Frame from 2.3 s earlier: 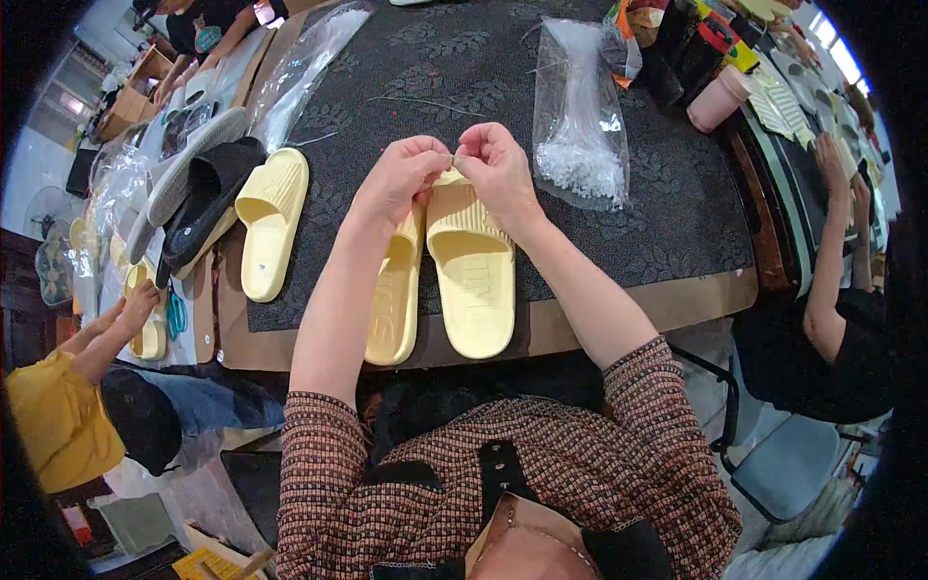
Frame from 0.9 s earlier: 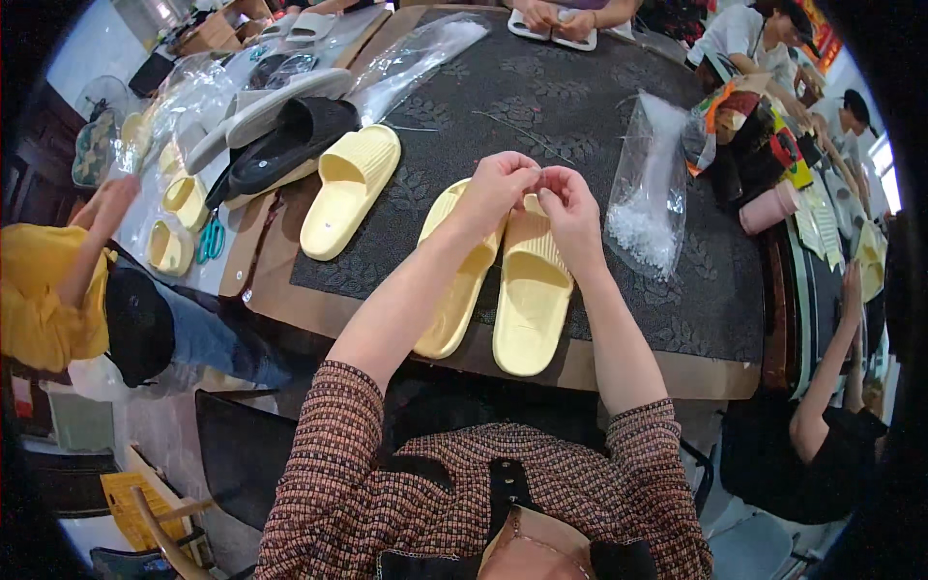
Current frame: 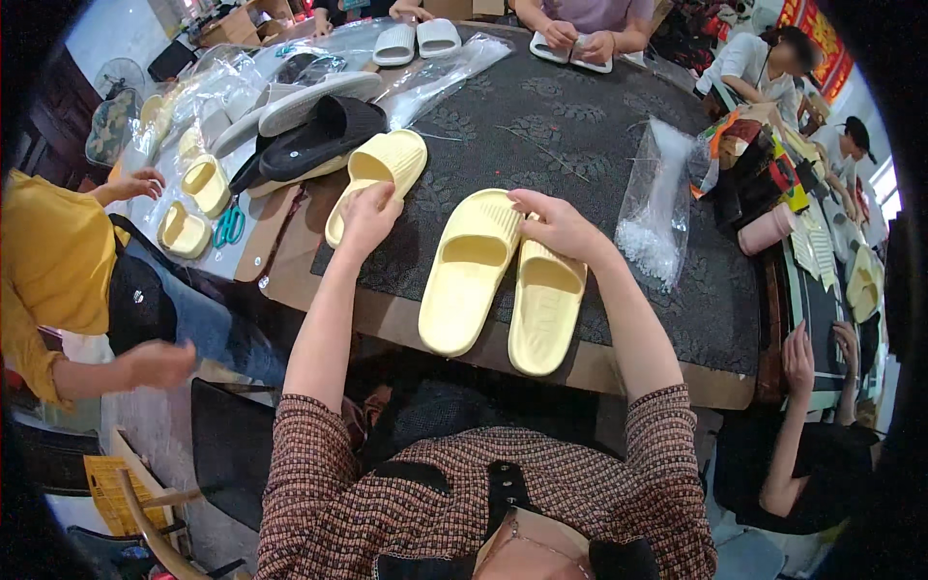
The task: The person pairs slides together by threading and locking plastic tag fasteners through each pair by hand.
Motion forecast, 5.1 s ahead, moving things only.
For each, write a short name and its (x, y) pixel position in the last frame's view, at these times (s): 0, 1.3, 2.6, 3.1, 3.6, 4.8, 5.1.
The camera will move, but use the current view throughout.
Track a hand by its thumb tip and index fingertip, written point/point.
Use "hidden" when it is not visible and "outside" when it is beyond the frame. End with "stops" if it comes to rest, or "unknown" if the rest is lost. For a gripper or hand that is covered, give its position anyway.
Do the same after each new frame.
pale yellow slide: (470, 270) (714, 298) hidden hidden hidden hidden hidden
pale yellow slide: (548, 294) (752, 336) hidden hidden hidden hidden hidden
pale yellow slide with size sticker: (377, 178) (525, 285) (529, 313) stops
pale yellow slide: hidden (396, 204) (486, 245) (490, 250) (487, 249) (488, 272) (488, 272)
thin plastic tag fastener: hidden hidden hidden hidden (559, 243) (541, 191) (553, 195)
left hand: (397, 202)/(391, 188) (541, 286)/(549, 284) (505, 257)/(496, 256) (498, 280)/(498, 267) (492, 304)/(495, 272) (533, 194)/(543, 179) (545, 198)/(544, 191)
right hand: (524, 223)/(514, 190) (752, 258)/(758, 241) (572, 330)/(578, 281) (589, 292)/(590, 269) (566, 256)/(569, 260) (544, 205)/(537, 190) (561, 198)/(564, 183)

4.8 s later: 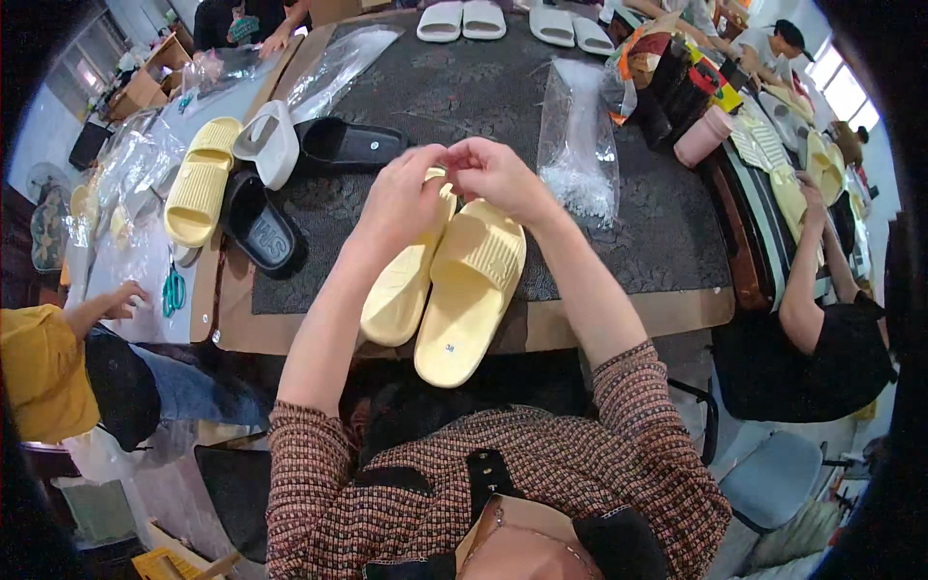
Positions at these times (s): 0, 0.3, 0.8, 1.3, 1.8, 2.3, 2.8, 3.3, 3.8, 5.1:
thin plastic tag fastener: (445, 167) (463, 166) (460, 168) (458, 178) (462, 176) (465, 174) (462, 176) stops
left hand: (436, 173)/(442, 154) (455, 172)/(453, 165) (454, 179)/(455, 179) stops
right hand: (453, 180)/(443, 167) (470, 167)/(471, 151) (469, 175)/(472, 160) (465, 180)/(463, 180) (473, 173)/(470, 171) (480, 169)/(476, 167) (475, 174)/(470, 172) (466, 177)/(462, 174) stops

